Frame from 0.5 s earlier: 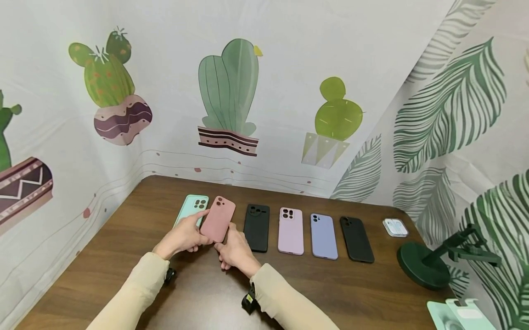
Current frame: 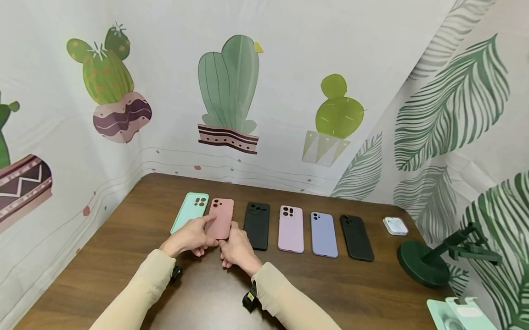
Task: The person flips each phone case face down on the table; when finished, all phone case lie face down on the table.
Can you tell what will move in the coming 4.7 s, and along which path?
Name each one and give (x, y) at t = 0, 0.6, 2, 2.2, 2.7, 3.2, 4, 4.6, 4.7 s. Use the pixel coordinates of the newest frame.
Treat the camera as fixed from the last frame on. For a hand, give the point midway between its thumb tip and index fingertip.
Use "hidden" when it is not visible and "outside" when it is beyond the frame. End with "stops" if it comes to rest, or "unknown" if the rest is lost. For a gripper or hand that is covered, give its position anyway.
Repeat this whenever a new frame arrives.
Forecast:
left hand: (216, 230) (211, 232) (178, 225) (178, 226) (179, 226) (183, 222) (185, 223) (173, 209) (172, 209)
right hand: (226, 232) (223, 234) (189, 233) (189, 233) (189, 228) (188, 224) (185, 225) (180, 227) (180, 227)

